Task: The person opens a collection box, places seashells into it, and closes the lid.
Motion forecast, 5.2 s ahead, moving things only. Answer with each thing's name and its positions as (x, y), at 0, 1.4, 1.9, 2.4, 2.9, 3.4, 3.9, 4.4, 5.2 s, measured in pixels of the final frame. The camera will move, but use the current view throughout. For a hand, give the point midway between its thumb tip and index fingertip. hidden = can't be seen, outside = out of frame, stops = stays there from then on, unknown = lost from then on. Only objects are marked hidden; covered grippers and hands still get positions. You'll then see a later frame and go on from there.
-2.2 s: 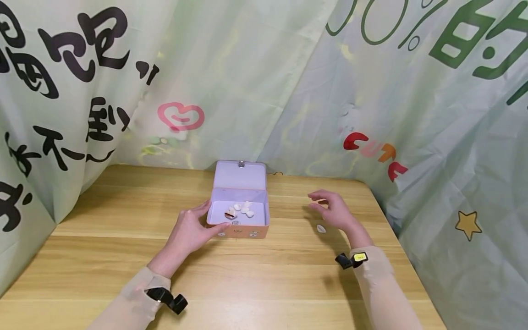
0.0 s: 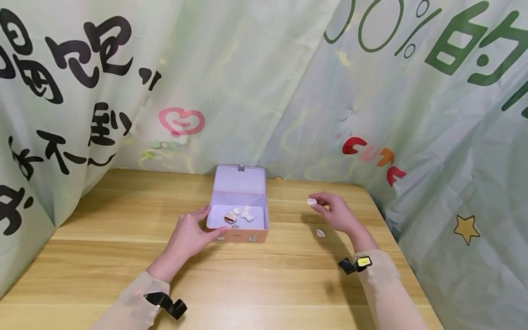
small white seashell: (312, 202) (261, 197) (247, 203) (242, 206) hidden hidden hidden hidden hidden
right hand: (314, 202) (263, 198) (250, 205) (243, 209) (244, 208) (270, 205) (300, 215) (316, 229) (321, 233)

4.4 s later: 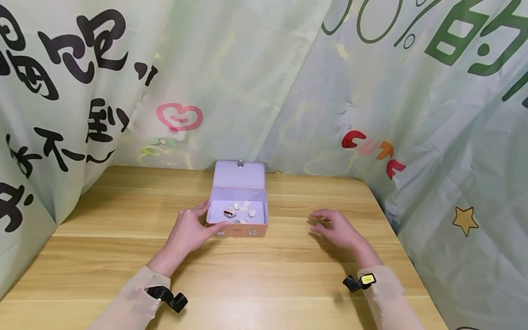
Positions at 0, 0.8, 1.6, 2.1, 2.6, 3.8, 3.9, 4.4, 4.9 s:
small white seashell: hidden (319, 224) (308, 209) (291, 199) (273, 189) (242, 200) (241, 200) (237, 206) hidden
left hand: (222, 212) (222, 212) (223, 211) (223, 212) (223, 212) (222, 212) (223, 212) (222, 212) (218, 197)
right hand: (316, 223) (320, 226) (309, 210) (291, 201) (274, 190) (243, 203) (242, 205) (241, 210) (254, 198)

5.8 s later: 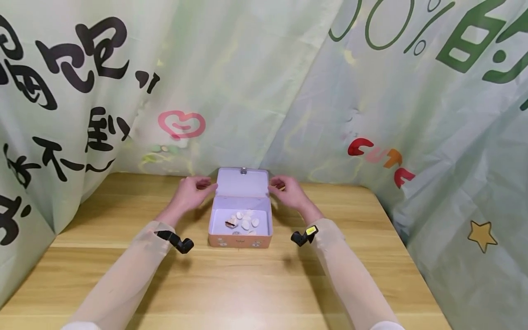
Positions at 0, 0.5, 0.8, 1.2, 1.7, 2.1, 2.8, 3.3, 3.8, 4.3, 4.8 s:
pink tin box with hinged lid: (242, 209) (241, 209) (241, 208) (242, 206) (242, 205) (242, 205) (242, 213) (241, 218) (241, 220) stops
left hand: (217, 183) (222, 185) (223, 184) (222, 180) (221, 179) (220, 179) (222, 185) (225, 190) (223, 192) (221, 194) (221, 198)
right hand: (273, 185) (271, 192) (272, 192) (271, 187) (274, 183) (275, 184) (277, 191) (277, 196) (277, 205) (266, 217) (251, 220)

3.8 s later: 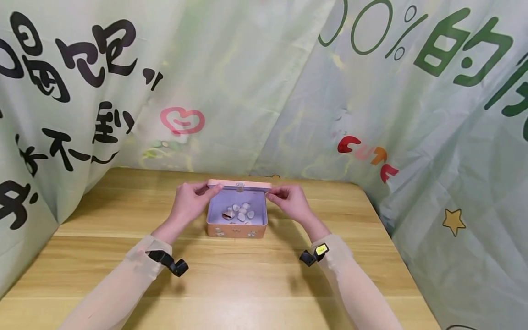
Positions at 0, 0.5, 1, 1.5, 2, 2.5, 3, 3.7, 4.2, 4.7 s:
left hand: (220, 184) (219, 186) (219, 189) (219, 194) (219, 199) (219, 204) (219, 210) (219, 216) stops
right hand: (271, 196) (260, 207) (246, 210) (242, 214) (242, 220) (241, 227) (240, 234) stops

